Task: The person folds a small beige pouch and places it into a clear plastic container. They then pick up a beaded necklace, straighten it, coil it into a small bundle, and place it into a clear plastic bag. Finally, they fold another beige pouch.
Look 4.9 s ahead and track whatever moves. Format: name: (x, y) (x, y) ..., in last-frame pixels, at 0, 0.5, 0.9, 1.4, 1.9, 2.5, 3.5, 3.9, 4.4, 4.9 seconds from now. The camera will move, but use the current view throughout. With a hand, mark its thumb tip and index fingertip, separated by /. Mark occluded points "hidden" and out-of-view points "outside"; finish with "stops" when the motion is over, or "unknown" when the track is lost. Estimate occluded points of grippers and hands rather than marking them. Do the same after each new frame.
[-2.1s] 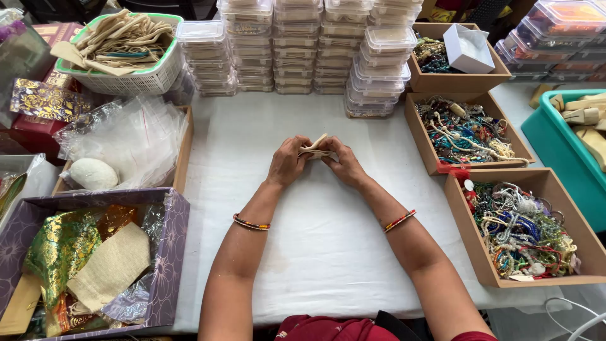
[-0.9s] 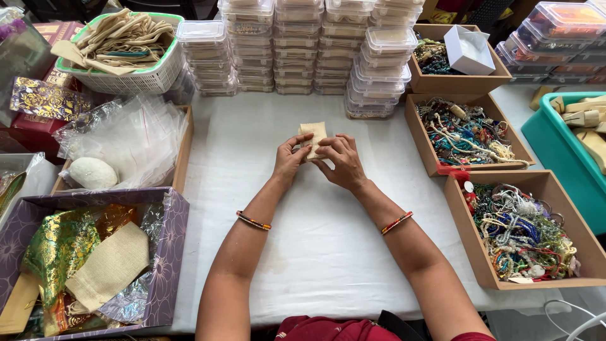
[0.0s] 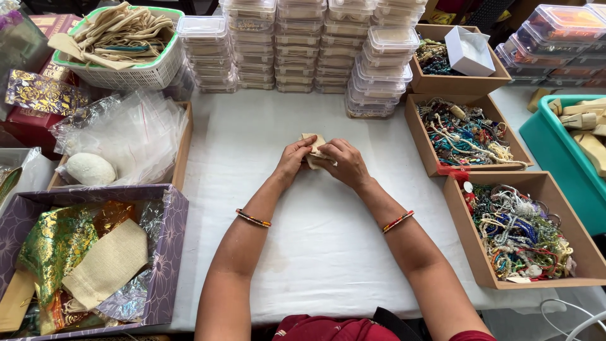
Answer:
small beige fabric pouch: (314, 150) (312, 144) (312, 139) (322, 152) (328, 151) (322, 147) (316, 141) (315, 137) (330, 153) (332, 155)
left hand: (309, 146)/(316, 137) (314, 144)/(314, 132) (310, 146)/(311, 127) (322, 159)/(326, 130) (321, 158)/(330, 132) (316, 153)/(319, 127) (314, 154)/(311, 120) (318, 152)/(307, 118) (328, 172)/(330, 131) (332, 173)/(332, 133)
right hand: (318, 160)/(320, 149) (324, 157)/(320, 150) (324, 154)/(318, 149) (336, 134)/(325, 137) (354, 124)/(337, 134) (326, 145)/(324, 141) (323, 148)/(321, 137) (324, 147)/(323, 133) (326, 146)/(328, 140) (350, 127)/(331, 142)

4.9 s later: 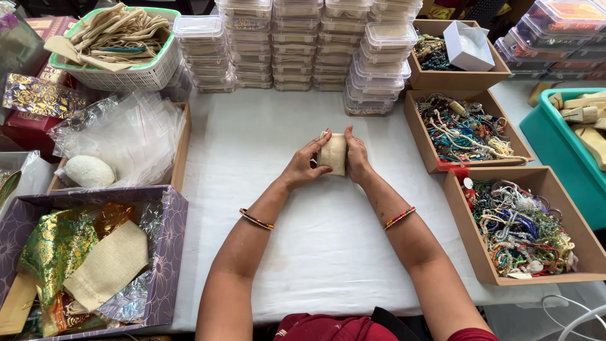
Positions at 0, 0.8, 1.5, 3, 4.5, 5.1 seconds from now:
small beige fabric pouch: (332, 153) (318, 138) (311, 138) (320, 157) (345, 160) (342, 157)
left hand: (332, 172)/(332, 131) (323, 156)/(309, 119) (314, 144)/(298, 122) (313, 148)/(309, 122) unknown
right hand: (350, 125)/(331, 140) (325, 148)/(319, 140) (317, 159)/(325, 125) (323, 152)/(329, 134) (348, 146)/(349, 147) (344, 145)/(345, 146)

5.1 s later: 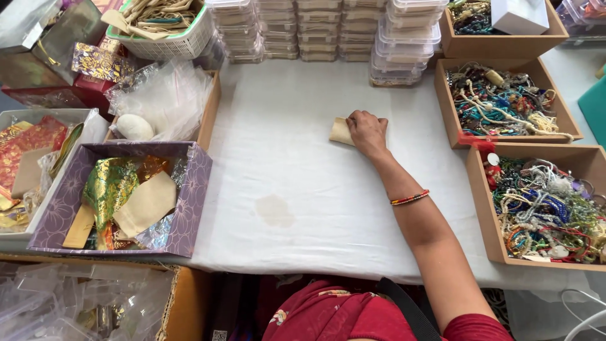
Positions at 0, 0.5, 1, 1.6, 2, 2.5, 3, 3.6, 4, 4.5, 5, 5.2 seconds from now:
small beige fabric pouch: (346, 132) (346, 129) (354, 110) (333, 125) (337, 127) (337, 140) (331, 139) (339, 138) (333, 137) (332, 136) (330, 135) (325, 131)
clear plastic container with hinged lid: hidden hidden (305, 118) (328, 133) (339, 126) (337, 136) (329, 135) (334, 134) (330, 135) (329, 134) (328, 134) (322, 131)
right hand: (349, 120)/(350, 122) (349, 115)/(350, 117) (366, 99)/(363, 101) (339, 119)/(342, 116) (342, 119)/(348, 117) (340, 131)/(343, 129) (343, 134)/(343, 135) (354, 113)/(368, 96) (346, 133)/(351, 133) (345, 153)/(346, 135) (344, 151)/(345, 132) (339, 143)/(340, 125)

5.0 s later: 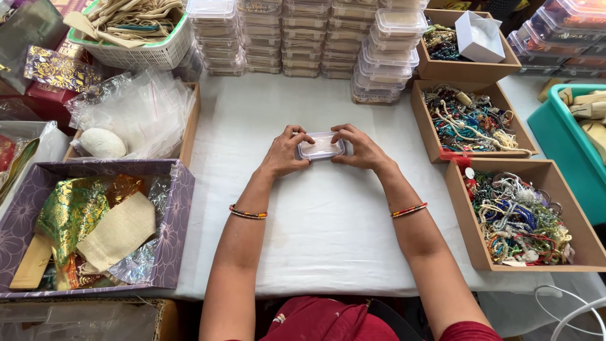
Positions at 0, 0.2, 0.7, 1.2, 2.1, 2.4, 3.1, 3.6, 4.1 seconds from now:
small beige fabric pouch: (320, 147) (315, 144) (295, 57) outside outside stops
clear plastic container with hinged lid: (320, 146) (315, 143) (293, 54) outside outside stops
cream beaded necklace: (479, 132) (479, 132) (479, 132) (479, 132) hidden hidden (458, 118) (498, 101) (393, 73)
left hand: (307, 164)/(311, 143) (312, 153)/(308, 134) (261, 107)/(271, 112) (266, 103)/(275, 106) (266, 106)/(272, 109) (254, 108)/(259, 111) (264, 117)/(263, 122) (271, 117)/(270, 123) (277, 118)/(276, 121)
right hand: (332, 163)/(333, 144) (327, 155)/(328, 137) (311, 67)/(313, 46) (228, 6)/outside (239, 46)/(233, 24) (390, 62)/(398, 51) (461, 124)/(467, 118) (523, 65)/(524, 66) (434, 14)/(431, 19)

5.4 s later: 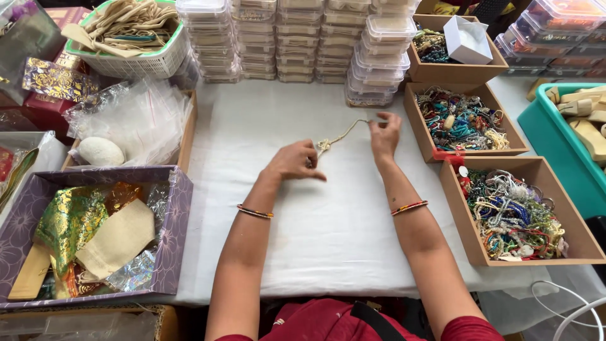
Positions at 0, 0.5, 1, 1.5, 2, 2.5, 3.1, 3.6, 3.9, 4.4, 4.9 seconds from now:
cream beaded necklace: (327, 144) (321, 140) (312, 132) (313, 136) (314, 147) (310, 142) (314, 127) (312, 137) (322, 135) stops
left hand: (324, 172)/(310, 165) (278, 146)/(280, 143) (251, 142)/(249, 137) (245, 138)/(252, 128) (244, 139)/(244, 136) (260, 141)/(250, 126) (259, 136)/(234, 123) (238, 140)/(240, 140) (269, 141)/(262, 127) (275, 143)/(261, 124) (274, 141)/(260, 124)
right hand: (371, 123)/(377, 115) (361, 136)/(354, 131) (367, 140)/(366, 134) (360, 136)/(358, 128) (361, 134)/(359, 125) (275, 165)/(276, 137) (367, 131)/(374, 122) (383, 136)/(374, 130) (366, 126)/(368, 114) (345, 132)/(364, 115) (343, 131)/(355, 123)

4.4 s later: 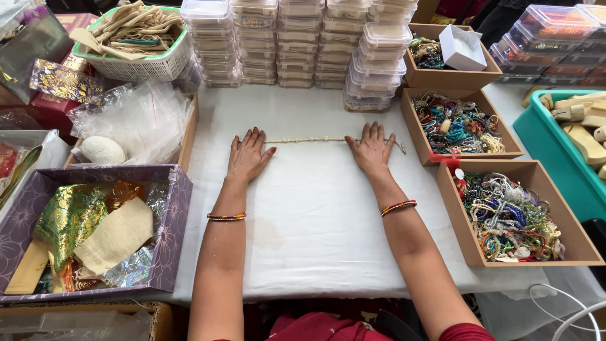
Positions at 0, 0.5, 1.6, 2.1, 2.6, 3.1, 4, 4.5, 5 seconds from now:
cream beaded necklace: (320, 139) (321, 135) (320, 135) (325, 132) (320, 148) (316, 166) (312, 159) (315, 151) (316, 151)
left hand: (275, 147)/(261, 129) (274, 145)/(260, 128) (272, 140)/(258, 124) (266, 137)/(251, 121) (266, 146)/(266, 140) (260, 147)/(264, 151) (289, 154)/(294, 141) (279, 149)/(279, 141) (277, 150)/(281, 148)
right hand: (344, 136)/(363, 120) (343, 135)/(355, 128) (346, 132)/(364, 116) (335, 137)/(356, 120) (327, 139)/(332, 132) (317, 148)/(322, 153) (322, 150)/(331, 152) (349, 143)/(345, 139) (344, 141)/(344, 141)

